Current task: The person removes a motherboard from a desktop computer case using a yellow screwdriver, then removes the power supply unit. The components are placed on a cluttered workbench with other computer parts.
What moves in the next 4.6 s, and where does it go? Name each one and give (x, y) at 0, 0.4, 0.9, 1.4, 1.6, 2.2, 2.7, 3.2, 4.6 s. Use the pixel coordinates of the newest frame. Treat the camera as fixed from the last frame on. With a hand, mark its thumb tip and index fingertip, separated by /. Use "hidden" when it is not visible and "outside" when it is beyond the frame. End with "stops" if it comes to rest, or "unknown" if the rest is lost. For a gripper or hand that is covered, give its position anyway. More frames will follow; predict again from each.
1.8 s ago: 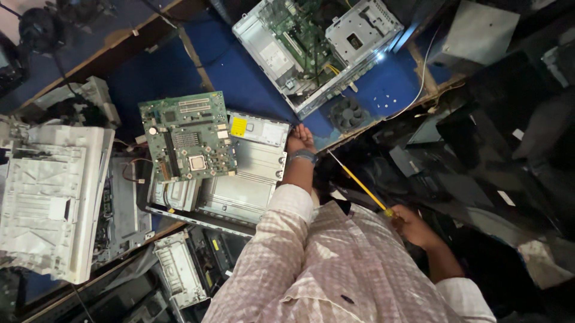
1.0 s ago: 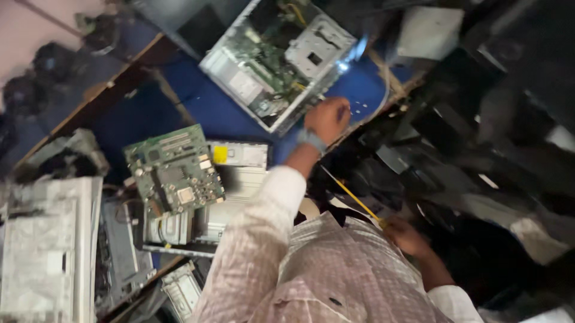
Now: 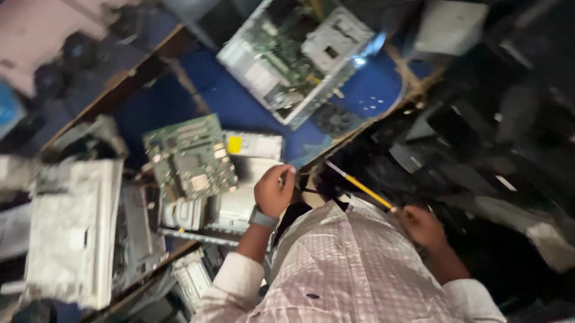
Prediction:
yellow screwdriver: (377, 197) (373, 164) (324, 147) (254, 222) (235, 224) (252, 190) (263, 197) (298, 169) (319, 149)
green motherboard: (190, 160) (190, 160) (190, 160) (190, 160) (190, 160) (182, 161) (190, 162) (238, 101) (275, 75)
open desktop computer case: (220, 193) (220, 193) (217, 202) (211, 214) (200, 206) stops
left hand: (292, 169)/(291, 165) (246, 236)/(243, 231) (255, 260)/(248, 254) (250, 249)/(240, 229) (241, 241)/(238, 222) (193, 203)/(198, 198) (196, 192)/(199, 187) (234, 153)/(234, 143) (259, 122)/(254, 130)
right hand: (396, 211)/(404, 220) (383, 183)/(381, 199) (329, 171)/(337, 178) (264, 233)/(272, 228) (254, 239)/(249, 235) (266, 214)/(278, 218) (272, 220)/(284, 226) (302, 200)/(312, 206) (325, 176)/(335, 179)

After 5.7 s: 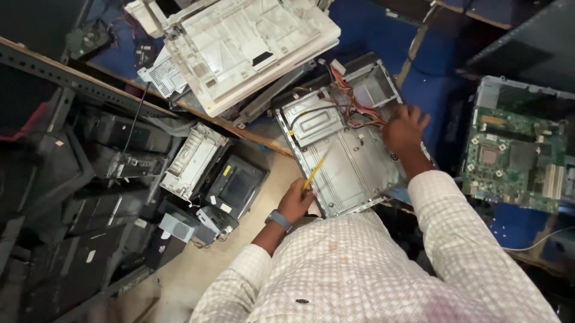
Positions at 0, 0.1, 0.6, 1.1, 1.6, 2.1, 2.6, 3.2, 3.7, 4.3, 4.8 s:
yellow screwdriver: (310, 179) (314, 181) (311, 187) (327, 189) (341, 194) (365, 175) (384, 171) (362, 163) (371, 170) (369, 185) (385, 155)
grey power supply unit with cables: (409, 144) (408, 143) (401, 146) (402, 142) (430, 176) (498, 245) (456, 244) (449, 234) (459, 233) (461, 231) (464, 237)
open desktop computer case: (349, 139) (351, 141) (353, 142) (345, 131) (360, 128) (370, 115) (384, 110) (385, 109) (391, 120) (393, 126) (404, 96)
left hand: (314, 193)/(308, 187) (315, 195)/(310, 190) (316, 198)/(310, 191) (323, 206)/(321, 187) (341, 203)/(337, 185) (367, 193)/(355, 176) (389, 187)/(376, 172) (360, 177)/(359, 155) (370, 187)/(360, 176) (372, 191)/(361, 181) (390, 166)/(381, 156)
right hand: (382, 131)/(392, 121) (380, 130)/(389, 124) (376, 146)/(395, 125) (384, 137)/(415, 119) (423, 160)/(453, 145) (515, 228)/(554, 226) (467, 227)/(496, 222) (455, 219)/(476, 215) (461, 222)/(485, 212) (460, 222)/(483, 210) (462, 229)/(488, 219)

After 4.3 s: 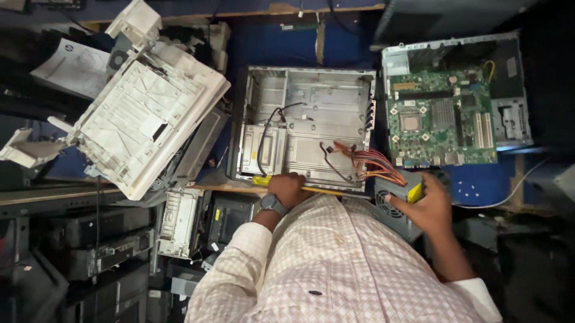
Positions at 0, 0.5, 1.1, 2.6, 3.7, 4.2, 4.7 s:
yellow screwdriver: (310, 188) (314, 156) (307, 131) (232, 205) (208, 210) (225, 227) (233, 202)
grey power supply unit with cables: (400, 204) (404, 209) (394, 206) (348, 109) (342, 176) (322, 184) (318, 174)
open desktop computer case: (304, 129) (301, 100) (302, 80) stops
left hand: (313, 193)/(301, 187) (321, 164)/(311, 157) (318, 142)/(310, 132) (231, 214)/(231, 213) (234, 205)/(213, 193) (248, 224)/(239, 221) (238, 208)/(247, 207)
right hand: (389, 198)/(407, 179) (392, 204)/(413, 186) (386, 197)/(405, 176) (348, 80)/(344, 63) (327, 176)/(304, 128) (306, 189)/(296, 165) (306, 172)/(307, 158)

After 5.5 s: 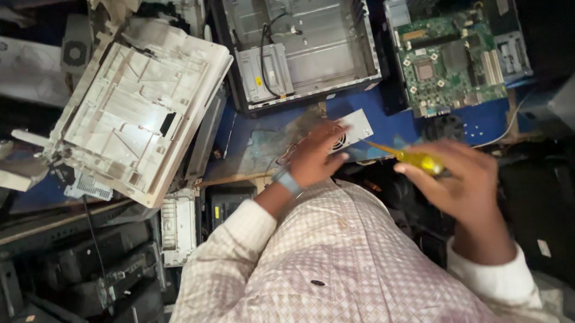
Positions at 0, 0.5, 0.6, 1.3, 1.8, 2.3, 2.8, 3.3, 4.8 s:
yellow screwdriver: (404, 156) (398, 114) (399, 112) (399, 115) (400, 115) (399, 117) (403, 124) (397, 127) (386, 137)
grey power supply unit with cables: (346, 132) (354, 127) (354, 125) (354, 124) (355, 122) (355, 122) (352, 123) (348, 120) (339, 131)
left hand: (341, 156)/(344, 128) (367, 133)/(373, 125) (366, 133)/(372, 126) (366, 133)/(372, 126) (367, 134)/(371, 128) (366, 135)/(371, 128) (367, 137)/(370, 131) (359, 139)/(358, 116) (327, 142)/(321, 132)
right hand: (400, 167)/(412, 148) (384, 117)/(392, 106) (386, 115)/(393, 106) (385, 118)/(392, 108) (385, 119)/(394, 107) (386, 122)/(392, 107) (405, 118)/(406, 113) (408, 116)/(406, 118) (421, 125)/(409, 122)

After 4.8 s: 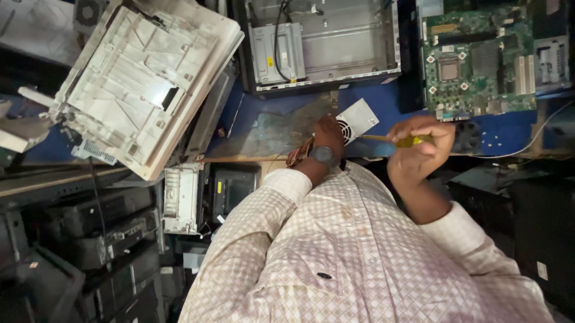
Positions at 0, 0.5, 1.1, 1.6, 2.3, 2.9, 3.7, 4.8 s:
yellow screwdriver: (395, 140) (407, 147) (417, 137) (430, 129) (430, 147) (417, 130) (384, 136) (372, 138)
grey power supply unit with cables: (350, 125) (344, 124) (341, 121) (341, 118) (340, 116) (341, 118) (346, 118) (350, 119)
left hand: (336, 135)/(331, 124) (336, 134)/(329, 118) (336, 137)/(327, 116) (335, 130)/(329, 111) (346, 146)/(337, 110) (350, 146)/(348, 109) (378, 139)/(382, 130) (370, 140)/(375, 134)
right hand: (435, 132)/(423, 127) (410, 154)/(408, 161) (441, 124)/(417, 139) (429, 126)/(422, 120) (440, 169)/(423, 142) (396, 134)/(409, 123) (391, 152)/(398, 131) (401, 140)/(408, 112)

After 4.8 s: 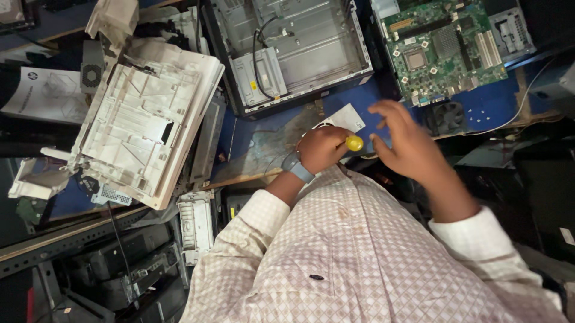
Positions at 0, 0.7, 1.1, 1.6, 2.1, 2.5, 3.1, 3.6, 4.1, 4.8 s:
yellow screwdriver: (351, 144) (314, 159) (304, 167) (313, 172) (343, 160) (340, 162) (333, 126) (360, 93) stops
left hand: (350, 145)/(353, 139) (338, 154)/(335, 148) (328, 159)/(323, 156) (338, 162)/(334, 156) (371, 147)/(366, 141) (367, 147)/(363, 143) (356, 127)/(353, 118) (354, 110)/(355, 101) stops
right hand: (375, 141)/(374, 114) (351, 140)/(355, 135) (355, 139)/(354, 137) (400, 146)/(399, 143) (515, 103)/(519, 100) (506, 98)/(513, 93) (400, 131)/(394, 99) (356, 102)/(350, 81) (354, 102)/(349, 82) (351, 105)/(345, 87)

